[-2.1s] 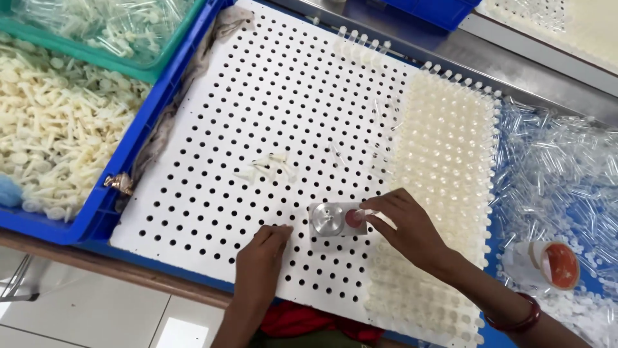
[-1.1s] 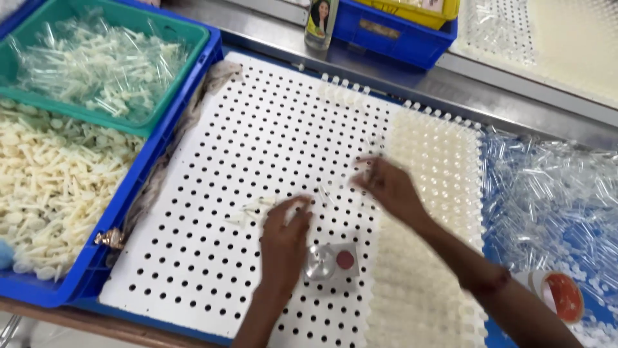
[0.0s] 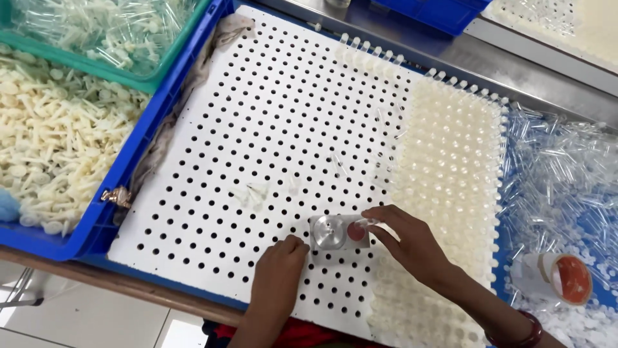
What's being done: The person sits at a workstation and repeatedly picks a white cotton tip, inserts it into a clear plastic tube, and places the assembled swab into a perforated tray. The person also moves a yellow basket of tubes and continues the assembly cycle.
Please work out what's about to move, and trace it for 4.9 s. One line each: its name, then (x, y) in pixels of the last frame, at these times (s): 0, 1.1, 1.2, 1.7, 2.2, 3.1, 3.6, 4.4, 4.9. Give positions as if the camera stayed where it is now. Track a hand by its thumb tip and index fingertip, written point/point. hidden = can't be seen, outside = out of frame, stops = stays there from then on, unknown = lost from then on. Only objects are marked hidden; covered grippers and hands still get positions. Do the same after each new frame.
clear plastic tube: (367, 223) (356, 211) (354, 186) (410, 70) hidden hidden hidden hidden hidden
clear plastic tube: hidden hidden hidden hidden hidden (363, 231) (376, 150) hidden hidden
clear plastic tube: hidden hidden hidden hidden hidden hidden hidden (367, 186) (365, 235)
left hand: (297, 263)/(305, 248) (339, 224)/(345, 214) (336, 209)/(335, 195) (300, 197)/(296, 186) (293, 217)/(296, 207) (342, 243)/(346, 225) (311, 203)/(312, 187) (284, 225)/(282, 218) (318, 253)/(321, 246)
right hand: (372, 232)/(366, 215) (365, 208)/(357, 205) (363, 191)/(357, 184) (405, 73)/(410, 66) (384, 144)/(378, 132) (378, 236)/(371, 223) (376, 155)/(377, 157) (366, 198)/(366, 179) (369, 246)/(368, 227)

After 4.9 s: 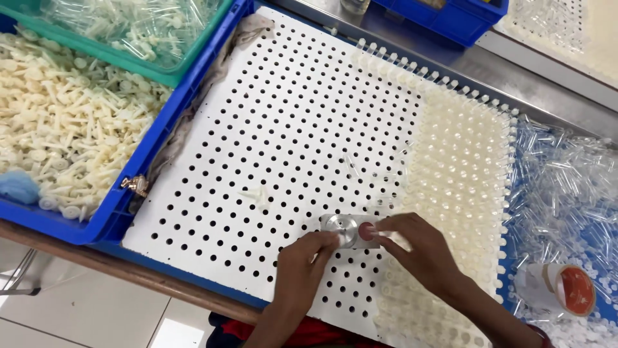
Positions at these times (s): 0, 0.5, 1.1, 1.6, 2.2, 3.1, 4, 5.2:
clear plastic tube: (377, 231) (378, 229) (361, 51) hidden hidden hidden hidden hidden
clear plastic tube: hidden hidden hidden hidden (384, 219) (358, 208) hidden hidden
white swab tip: (340, 238) (358, 230) hidden hidden hidden hidden hidden hidden
left hand: (330, 247)/(334, 240) (352, 236)/(357, 226) (281, 205)/(275, 185) (283, 208)/(283, 197) (287, 238)/(297, 221) (341, 217)/(345, 207) (261, 199)/(253, 190) (329, 229)/(335, 219)
right hand: (381, 243)/(380, 224) (379, 232)/(374, 220) (354, 56)/(357, 47) (358, 170)/(364, 165) (386, 230)/(384, 213) (365, 212)/(364, 206) (406, 157)/(409, 154) (359, 232)/(356, 216)

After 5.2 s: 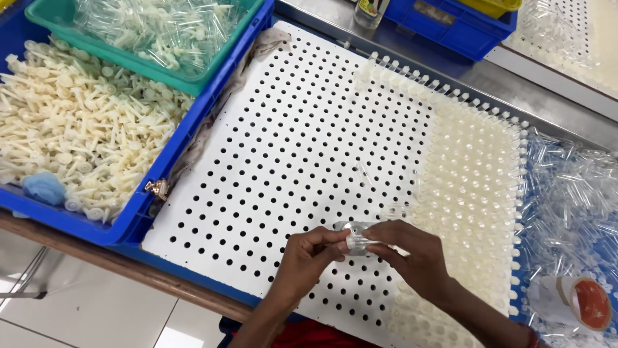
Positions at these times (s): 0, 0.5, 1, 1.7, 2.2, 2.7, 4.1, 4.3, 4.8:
handful of white tips: hidden hidden hidden hidden (99, 108) (220, 107) (248, 143) stops
clear plastic tube: (365, 241) (356, 84) hidden hidden hidden hidden hidden hidden hidden
left hand: (341, 243)/(347, 233) (254, 183)/(244, 159) (136, 139)/(102, 109) (66, 92)/(79, 102) (59, 82)/(72, 85) (183, 78)/(190, 80) (262, 244)/(237, 216) (276, 249)/(257, 218) (269, 246)/(269, 226)
right hand: (372, 247)/(369, 231) (351, 89)/(356, 79) (225, 134)/(215, 119) (88, 112)/(122, 93) (101, 74)/(100, 88) (232, 79)/(222, 75) (347, 170)/(347, 157) (364, 189)/(355, 175) (416, 168)/(415, 155)

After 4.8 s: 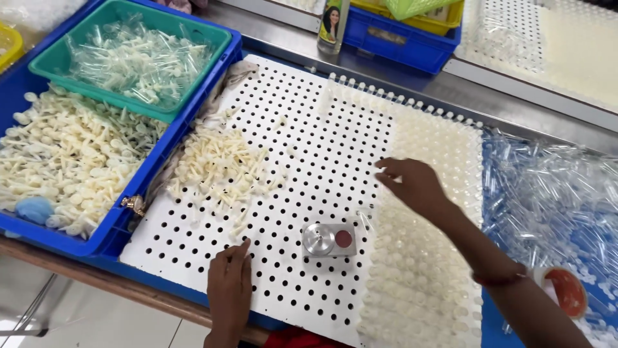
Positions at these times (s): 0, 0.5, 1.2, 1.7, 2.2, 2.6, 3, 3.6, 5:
clear plastic tube: hidden hidden (382, 233) (362, 233) (366, 249) (358, 244) (347, 150) hidden hidden
left hand: (248, 262)/(247, 243) (251, 255)/(242, 246) (283, 258)/(289, 246) (292, 267)/(294, 257) (339, 258)/(340, 242) (337, 248)/(341, 236) (312, 199)/(306, 174) (289, 171)/(292, 169) (326, 225)/(336, 211)
right hand: (377, 177)/(376, 165) (380, 200)/(375, 182) (384, 243)/(381, 226) (364, 243)/(358, 223) (377, 255)/(370, 244) (363, 252)/(364, 236) (343, 155)/(344, 142) (361, 197)/(363, 195) (355, 219)/(354, 210)

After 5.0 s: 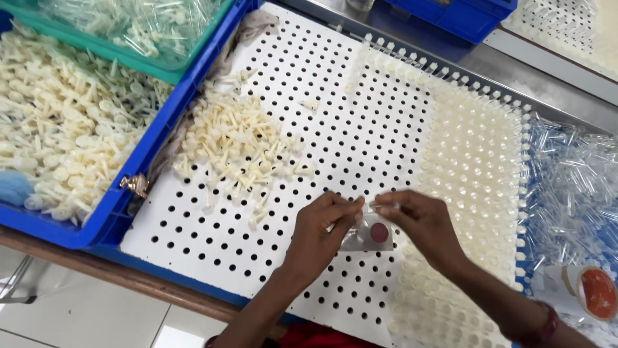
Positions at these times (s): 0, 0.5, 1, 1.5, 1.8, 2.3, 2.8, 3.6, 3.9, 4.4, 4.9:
clear plastic tube: (379, 205) (349, 93) hidden hidden hidden hidden hidden hidden hidden hidden hidden
clear plastic tube: hidden hidden (398, 197) (402, 218) (387, 222) (394, 227) (386, 239) (360, 103) (348, 95) hidden hidden
white swab tip: hidden hidden hidden hidden hidden (350, 233) (368, 240) hidden hidden hidden hidden
left hand: (355, 217)/(366, 202) (310, 114)/(316, 101) (315, 141)/(322, 130) (356, 167)/(356, 163) (352, 176)/(362, 170) (343, 247)/(352, 229) (362, 250)/(365, 232) (304, 196)/(316, 159) (305, 189)/(311, 165) (319, 189)/(321, 181) (307, 254)/(314, 232)
right hand: (383, 211)/(381, 200) (347, 102)/(350, 83) (388, 203)/(386, 175) (405, 226)/(399, 211) (394, 234)/(387, 214) (395, 238)/(395, 218) (399, 249)/(397, 232) (362, 108)/(364, 99) (348, 102)/(348, 95) (391, 237)/(381, 219) (405, 224)/(402, 205)

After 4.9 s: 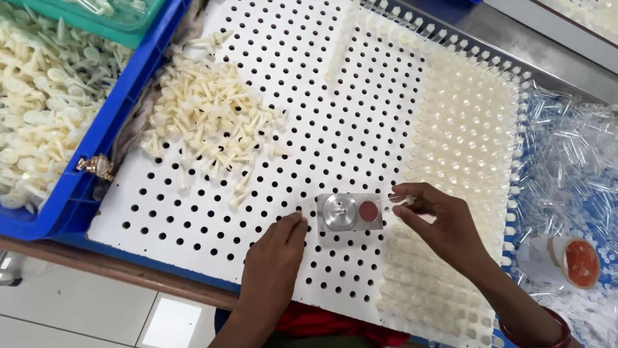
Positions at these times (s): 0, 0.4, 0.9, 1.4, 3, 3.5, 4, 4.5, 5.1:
yellow plastic basket of tubes: hidden hidden hidden hidden outside outside outside (414, 13) outside
clear plastic tube: (400, 202) (382, 209) (390, 224) (373, 229) hidden hidden hidden hidden hidden
white swab tip: hidden (322, 229) (369, 229) (357, 226) hidden hidden hidden hidden hidden
left hand: (296, 245)/(302, 222) (312, 255)/(322, 232) (360, 239)/(362, 219) (349, 232)/(356, 221) unknown
right hand: (398, 213)/(394, 193) (382, 224)/(380, 199) (392, 231)/(385, 217) (379, 235)/(381, 217) (439, 106)/(444, 87) (455, 127)/(457, 114) (444, 35)/(405, 28) (536, 39)/(505, 33) (519, 28)/(507, 12)

